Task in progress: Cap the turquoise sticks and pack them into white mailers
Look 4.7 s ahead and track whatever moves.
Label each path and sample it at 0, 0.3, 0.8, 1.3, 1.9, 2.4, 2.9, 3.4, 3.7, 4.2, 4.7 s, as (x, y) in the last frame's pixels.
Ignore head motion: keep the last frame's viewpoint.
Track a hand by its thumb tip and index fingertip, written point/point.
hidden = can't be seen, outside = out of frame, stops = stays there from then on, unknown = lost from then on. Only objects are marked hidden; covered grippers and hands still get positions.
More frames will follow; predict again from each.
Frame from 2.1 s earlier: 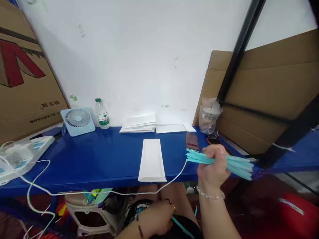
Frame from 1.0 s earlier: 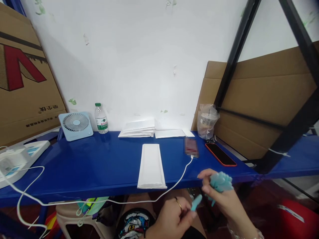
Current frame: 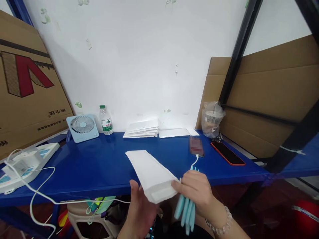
bunch of turquoise sticks: (187, 202) (210, 202) (202, 187) (190, 185) (165, 137) hidden hidden hidden hidden hidden hidden
white padded mailer: (151, 175) (155, 174) (164, 168) (162, 167) (163, 139) (162, 138) (146, 125) (146, 120) stops
white padded mailer: (173, 133) (173, 133) (173, 133) (173, 133) (173, 133) (173, 133) (173, 133) (173, 133) (170, 133) (167, 137) (161, 133)
left hand: (134, 178)/(154, 167) (150, 162)/(161, 162) (160, 155)/(172, 160) (162, 155)/(172, 160) (158, 135)/(164, 129) (155, 137)/(162, 131) (134, 126)/(143, 126) (134, 125)/(137, 126) (138, 127)/(141, 127) (166, 146)/(162, 130) (152, 144)/(154, 133)
right hand: (176, 188)/(171, 186) (189, 190)/(181, 188) (187, 199)/(175, 191) (170, 197)/(169, 190) (168, 140)/(161, 131) (169, 135)/(168, 136) (159, 123)/(163, 127) (163, 121)/(163, 122) (179, 134)/(175, 131) (172, 133)/(169, 133) (174, 127)/(171, 127)

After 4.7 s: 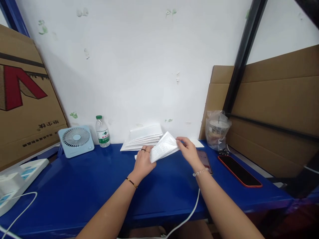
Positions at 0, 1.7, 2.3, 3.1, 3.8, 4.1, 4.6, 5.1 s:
white padded mailer: (163, 147) (165, 143) (124, 164) (116, 169) stops
turquoise stick: hidden hidden hidden (175, 184) (175, 184) (175, 184) (175, 184) (168, 163)
turquoise stick: hidden hidden hidden hidden (167, 168) (168, 167) (163, 162) hidden
left hand: (153, 161)/(155, 148) (156, 146)/(166, 138) (108, 173)/(119, 155) (173, 176)/(171, 163) (162, 162)/(160, 161) (164, 167)/(163, 168) (160, 162)/(157, 160) (166, 165)/(164, 167)
right hand: (177, 141)/(175, 141) (174, 148)/(175, 150) (173, 149)/(175, 155) (175, 160)/(174, 160) (177, 163)/(178, 163) (175, 168)/(176, 168) (179, 165)/(179, 164) (177, 165)/(179, 164)

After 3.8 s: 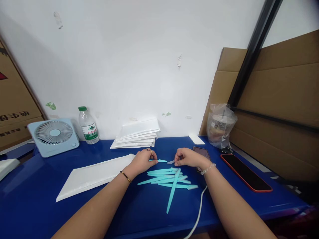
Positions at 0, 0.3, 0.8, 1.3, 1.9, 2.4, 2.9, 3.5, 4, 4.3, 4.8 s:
turquoise stick: (173, 190) (173, 190) (173, 190) (165, 165) (157, 161) hidden hidden hidden hidden hidden hidden
turquoise stick: (163, 171) (165, 168) (159, 162) hidden hidden hidden hidden hidden hidden hidden hidden
turquoise stick: hidden hidden (164, 173) (164, 173) (164, 173) (164, 170) (162, 165) hidden hidden hidden hidden
turquoise stick: hidden hidden hidden hidden (166, 175) (166, 175) (165, 172) (161, 165) hidden hidden hidden
turquoise stick: (155, 180) (155, 180) (155, 180) (155, 180) (155, 180) (155, 180) (155, 180) (155, 180) (158, 165) hidden hidden
turquoise stick: hidden hidden hidden hidden hidden hidden (168, 181) (168, 181) (168, 181) (165, 178) (164, 165)
left hand: (157, 163)/(156, 161) (160, 169)/(159, 170) (155, 163)/(152, 161) (163, 167)/(159, 169) (155, 163)/(156, 160) (158, 170)/(157, 172) (159, 171)/(156, 170) (156, 172)/(153, 169) (153, 163)/(151, 164) (163, 168)/(160, 169) (158, 165)/(157, 166)
right hand: (176, 165)/(176, 164) (173, 170)/(174, 170) (178, 168)/(178, 166) (176, 168)/(178, 166) (174, 161)/(173, 159) (174, 171)/(175, 170) (175, 174)/(176, 170) (175, 165)/(176, 163) (175, 161)/(175, 162) (179, 178)/(178, 173) (174, 165)/(177, 163)

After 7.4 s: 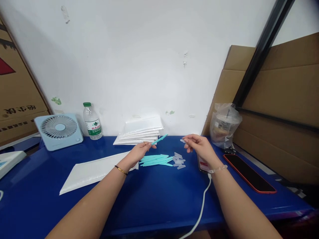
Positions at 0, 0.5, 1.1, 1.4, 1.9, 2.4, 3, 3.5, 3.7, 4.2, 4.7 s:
turquoise stick: (157, 141) (159, 146) (160, 146) (160, 148) (162, 173) stops
turquoise stick: hidden hidden hidden hidden hidden (162, 161) (164, 157) (163, 178) stops
turquoise stick: hidden hidden hidden hidden hidden hidden hidden (164, 164) (164, 165) (164, 165) (165, 172)
clear plastic cap: (183, 141) (176, 144) (173, 144) (170, 147) (174, 172) (174, 172) (174, 172) (174, 172) (174, 172) (174, 172) hidden
left hand: (153, 144)/(155, 149) (155, 146)/(154, 147) (155, 147)/(154, 149) (157, 149)/(156, 151) (158, 167)/(157, 162) (155, 161)/(154, 164) (157, 157)/(156, 159) (157, 166)/(156, 164) (156, 166)/(155, 166) (155, 166)/(155, 167) (158, 164)/(158, 163)
right hand: (186, 140)/(182, 140) (180, 142)/(177, 144) (178, 146)/(175, 143) (175, 150)/(172, 147) (183, 170)/(182, 168) (185, 167)/(183, 168) (177, 159)/(177, 161) (181, 166)/(178, 165) (181, 165)/(180, 167) (180, 166)/(180, 168) (183, 162)/(180, 162)

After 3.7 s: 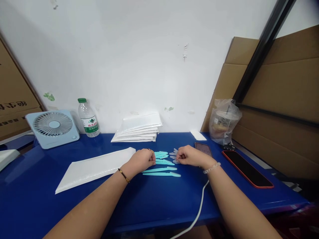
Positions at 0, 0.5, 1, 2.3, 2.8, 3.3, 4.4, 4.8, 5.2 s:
turquoise stick: (162, 162) (163, 162) (163, 169) stops
left hand: (154, 163)/(153, 164) (154, 163)/(153, 164) (156, 162)/(156, 160) (153, 158)/(153, 157) (153, 153)/(153, 157) (160, 159)/(158, 163) (154, 154)/(153, 159) (159, 158)/(157, 162) (153, 155)/(153, 155)
right hand: (180, 162)/(179, 164) (179, 163)/(179, 165) (182, 159)/(179, 159) (177, 157)/(176, 158) (177, 156)/(176, 156) (175, 161)/(174, 161) (177, 159)/(176, 159) (174, 161)/(172, 160) (175, 155)/(174, 155)

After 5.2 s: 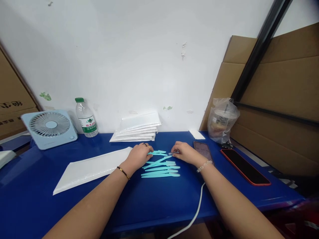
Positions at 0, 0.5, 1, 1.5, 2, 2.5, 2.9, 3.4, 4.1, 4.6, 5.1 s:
turquoise stick: hidden (158, 151) (159, 155) (158, 158) (158, 158) (158, 158) (158, 158) (158, 158) hidden hidden hidden
turquoise stick: hidden hidden hidden (157, 148) (158, 150) (158, 148) (160, 148) (161, 148) (158, 155) hidden hidden
clear plastic cap: hidden hidden hidden hidden (171, 149) (172, 141) (170, 145) (169, 146) hidden hidden hidden
clear plastic cap: hidden hidden hidden hidden hidden (176, 149) hidden hidden (172, 149) (164, 153) hidden
left hand: (152, 154)/(152, 154) (154, 154)/(154, 151) (155, 155)/(153, 155) (153, 151)/(155, 148) (151, 150)/(152, 153) (153, 149)/(153, 151) (155, 150)/(154, 152) (156, 150)/(155, 152) (150, 151)/(150, 152) (156, 154)/(154, 149) (158, 173)/(160, 167)
right hand: (174, 154)/(173, 154) (174, 149)/(174, 151) (171, 153)/(171, 155) (178, 148)/(175, 148) (174, 150)/(172, 151) (175, 140)/(176, 144) (171, 144)/(171, 148) (171, 144)/(171, 148) (173, 150)/(172, 149) (165, 155)/(163, 151) (170, 173)/(165, 167)

